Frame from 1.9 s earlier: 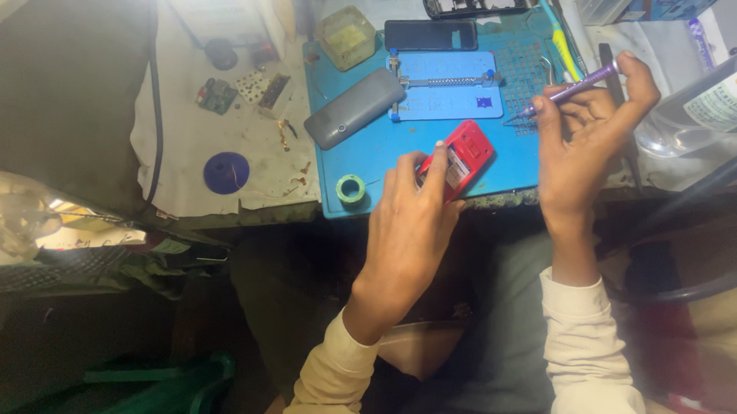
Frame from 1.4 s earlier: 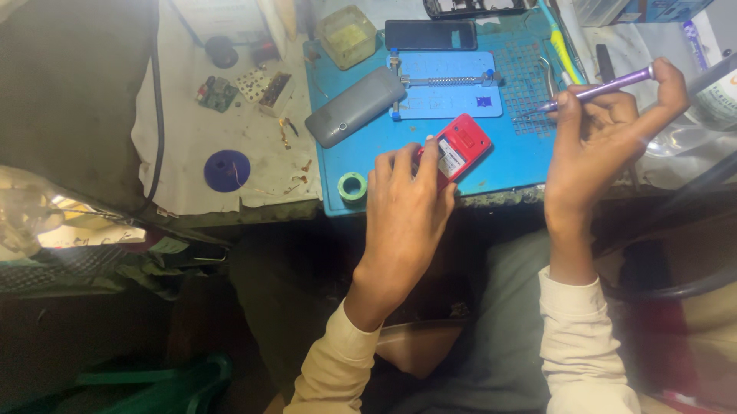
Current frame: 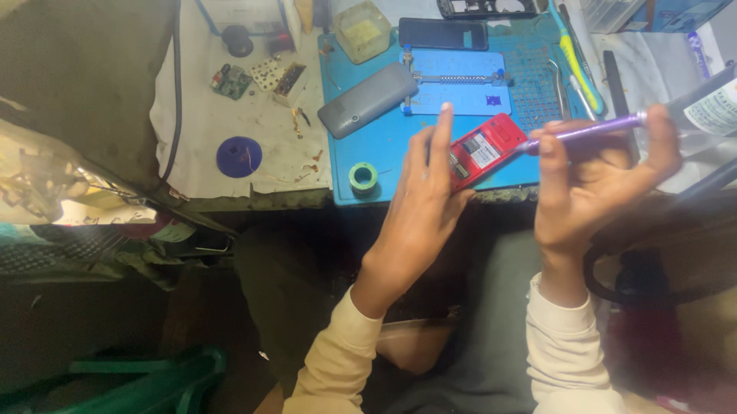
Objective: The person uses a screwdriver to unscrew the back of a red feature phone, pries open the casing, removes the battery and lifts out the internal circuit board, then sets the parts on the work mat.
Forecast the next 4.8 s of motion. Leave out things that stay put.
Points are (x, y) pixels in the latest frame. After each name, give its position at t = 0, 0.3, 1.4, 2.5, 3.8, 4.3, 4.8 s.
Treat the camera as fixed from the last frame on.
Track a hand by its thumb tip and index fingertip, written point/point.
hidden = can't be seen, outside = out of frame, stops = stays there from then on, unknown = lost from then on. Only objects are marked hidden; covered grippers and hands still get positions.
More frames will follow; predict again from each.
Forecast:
red feature phone: (478, 153) (467, 160) (455, 149) (471, 162) stops
purple precision screwdriver: (579, 132) (500, 122) (574, 142) (572, 162) (578, 160) (582, 144) (570, 151)
left hand: (467, 199)/(444, 108) (467, 192)/(405, 129) (507, 193)/(479, 167) (502, 187)/(480, 158) stops
right hand: (550, 151)/(644, 123) (477, 136)/(536, 100) (561, 143)/(652, 122) (555, 160)/(620, 148) (552, 180)/(618, 139) (567, 162)/(622, 114) (545, 168)/(611, 123)

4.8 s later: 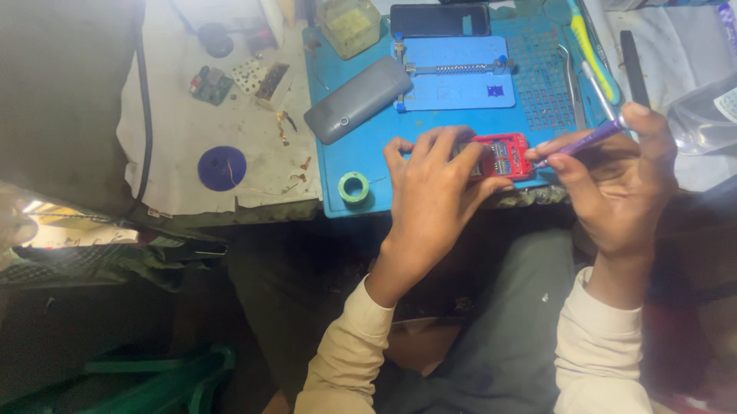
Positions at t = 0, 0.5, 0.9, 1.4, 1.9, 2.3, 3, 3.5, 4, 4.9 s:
red feature phone: (472, 159) (469, 157) (472, 157) (471, 156) (470, 156) (474, 157) (472, 152) (473, 155) (467, 162) (457, 169)
purple precision screwdriver: (582, 143) (565, 148) (588, 144) (570, 145) (577, 137) (591, 136) (585, 131) (582, 132) (569, 141) (558, 158)
left hand: (505, 184)/(481, 154) (505, 182)/(478, 153) (506, 183)/(482, 155) (507, 183)/(480, 156) (507, 181)/(478, 153) (508, 184)/(481, 159) (505, 177)/(479, 149) (504, 182)/(479, 155) (491, 189)/(475, 156) (470, 190)/(472, 160)
right hand: (554, 161)/(627, 111) (538, 159)/(602, 116) (552, 159)/(641, 118) (546, 160)/(616, 116) (543, 154)/(629, 95) (547, 149)/(635, 101) (556, 150)/(640, 94) (570, 149)/(632, 87) (530, 175)/(609, 111) (524, 172)/(603, 123)

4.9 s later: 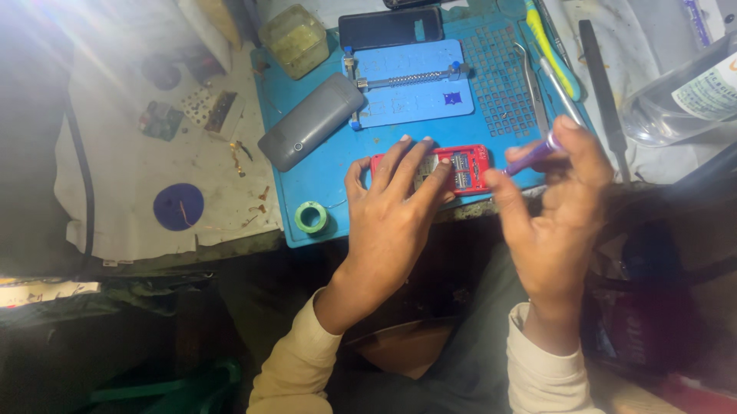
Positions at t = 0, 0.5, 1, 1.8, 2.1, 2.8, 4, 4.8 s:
purple precision screwdriver: (527, 158) (545, 160) (528, 162) (533, 154) (535, 155) (551, 158) stops
right hand: (496, 173)/(567, 120) (525, 170)/(583, 131) (518, 174)/(559, 117) (515, 173)/(580, 119) (520, 172)/(579, 122) (531, 166)/(607, 131) (531, 163)/(604, 126) (527, 164)/(596, 129)

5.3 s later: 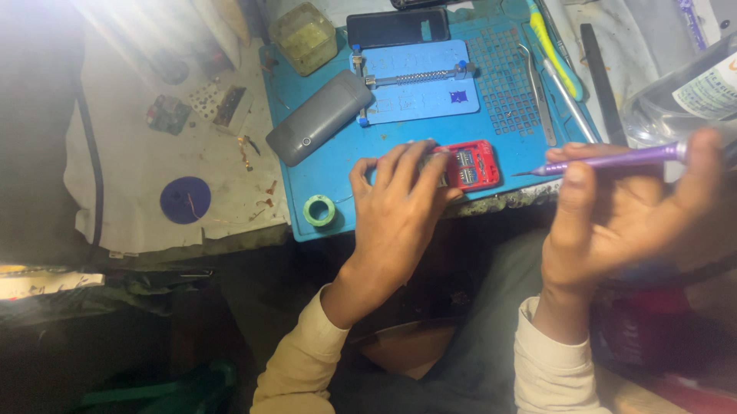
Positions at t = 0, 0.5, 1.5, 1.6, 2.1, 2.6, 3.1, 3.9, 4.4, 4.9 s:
red feature phone: (439, 169) (436, 147) (432, 140) (435, 146) (468, 160) (469, 167) (469, 169) (465, 167) (465, 166) (459, 161)
purple precision screwdriver: (608, 160) (677, 175) (660, 177) (629, 171) (530, 165) (556, 165) (581, 189) (552, 190) (540, 195) (501, 162)
left hand: (455, 193)/(441, 149) (453, 168)/(435, 139) (437, 140)/(429, 102) (445, 154)/(423, 108) (460, 198)/(418, 116) (449, 203)/(415, 127) (434, 205)/(435, 151) (430, 206)/(429, 140) (430, 209)/(435, 139) (429, 199)/(425, 130)
right hand: (588, 173)/(692, 155) (644, 191)/outside (637, 189)/outside (604, 184)/(712, 154) (510, 169)/(589, 145) (543, 177)/(627, 150) (561, 192)/(662, 176) (531, 189)/(619, 185) (519, 192)/(601, 191) (483, 179)/(528, 146)

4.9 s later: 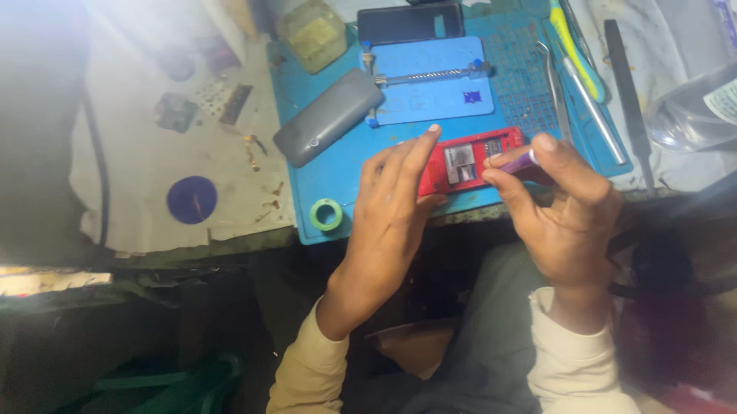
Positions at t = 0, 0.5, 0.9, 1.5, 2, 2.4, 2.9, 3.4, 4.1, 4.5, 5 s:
red feature phone: (470, 162) (464, 162) (470, 149) (463, 154) (471, 148) (471, 146) (466, 144) (468, 134) (463, 123) (465, 139) (466, 145)
purple precision screwdriver: (515, 164) (531, 147) (516, 131) (512, 136) (506, 141) (537, 122) (528, 128) (525, 120) (513, 117) (527, 119) (521, 127)
left hand: (438, 200)/(436, 130) (444, 195)/(422, 144) (431, 163)/(429, 120) (463, 185)/(435, 150) (460, 175)/(435, 138) (480, 179)/(439, 146) (479, 179)/(434, 146) (453, 151)/(449, 108) (443, 143)/(456, 92) (462, 173)/(459, 105) (457, 175)/(458, 106)
right hand: (495, 180)/(544, 149) (524, 165)/(557, 107) (514, 145)/(535, 88) (528, 159)/(526, 137) (515, 138)/(518, 113) (511, 129)/(562, 83) (498, 145)/(556, 92) (509, 135)/(554, 82) (494, 134)/(531, 87) (501, 135)/(553, 78) (502, 140)/(544, 89)

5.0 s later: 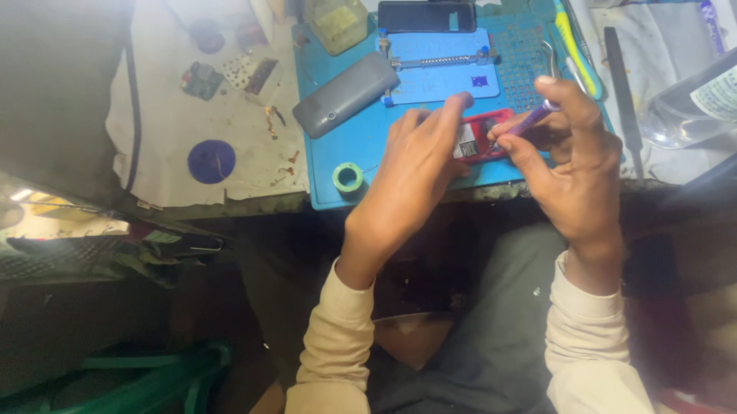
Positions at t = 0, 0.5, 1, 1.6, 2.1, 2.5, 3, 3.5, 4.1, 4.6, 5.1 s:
red feature phone: (471, 138) (474, 149) (480, 144) (472, 133) (471, 142) (473, 130) (472, 142) (471, 131) (485, 152) (498, 169) (498, 169)
purple precision screwdriver: (524, 123) (525, 104) (555, 118) (539, 108) (550, 125) (535, 121) (541, 113) (525, 119) (599, 128) (585, 234) (583, 230)
small green wire spool: (348, 177) (348, 177) (348, 177) (348, 177) (348, 177) (348, 177) (348, 177) (346, 169) (364, 193) stops
left hand: (461, 167)/(466, 98) (485, 182)/(472, 117) (469, 168)/(478, 91) (463, 166)/(429, 126) (468, 178)/(442, 137) (447, 137)/(461, 106) (478, 181)/(450, 157) (444, 138)/(459, 114) (470, 188)/(461, 133) (468, 206)/(476, 146) (470, 208)/(478, 148)
right hand: (505, 136)/(547, 87) (512, 130)/(521, 93) (524, 134)/(530, 126) (517, 130)/(509, 107) (520, 144)/(519, 125) (515, 144)/(505, 125) (516, 133)/(516, 113) (509, 141)/(495, 128) (556, 155)/(626, 111) (544, 216)/(663, 242) (540, 215)/(648, 243)

